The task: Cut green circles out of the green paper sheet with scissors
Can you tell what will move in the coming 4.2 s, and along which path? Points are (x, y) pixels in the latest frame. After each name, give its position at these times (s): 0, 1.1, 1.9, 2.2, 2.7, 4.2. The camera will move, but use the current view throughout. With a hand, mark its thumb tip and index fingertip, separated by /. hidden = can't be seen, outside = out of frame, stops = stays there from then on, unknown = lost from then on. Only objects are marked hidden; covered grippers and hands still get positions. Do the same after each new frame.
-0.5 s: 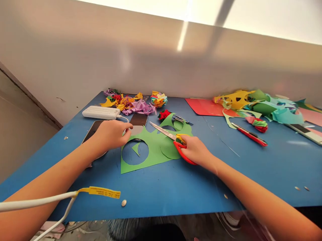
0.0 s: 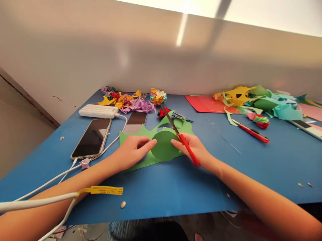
red-handled scissors: (181, 137) (214, 116) (212, 118) (213, 116) (198, 121) (192, 122)
green paper sheet with cutouts: (148, 146) (148, 146) (148, 146) (148, 146) (168, 145) (164, 152)
green paper circle: (164, 145) (200, 119) (200, 122) (200, 120) hidden hidden
left hand: (156, 142)/(146, 152) (163, 180)/(167, 161) (158, 168)/(160, 154) (157, 167)/(160, 154) (156, 162)/(159, 155) (149, 147)/(147, 148)
right hand: (171, 140)/(183, 145) (203, 119)/(211, 122) (203, 120)/(209, 124) (203, 119)/(204, 123) (193, 122)/(199, 128) (183, 132)/(192, 128)

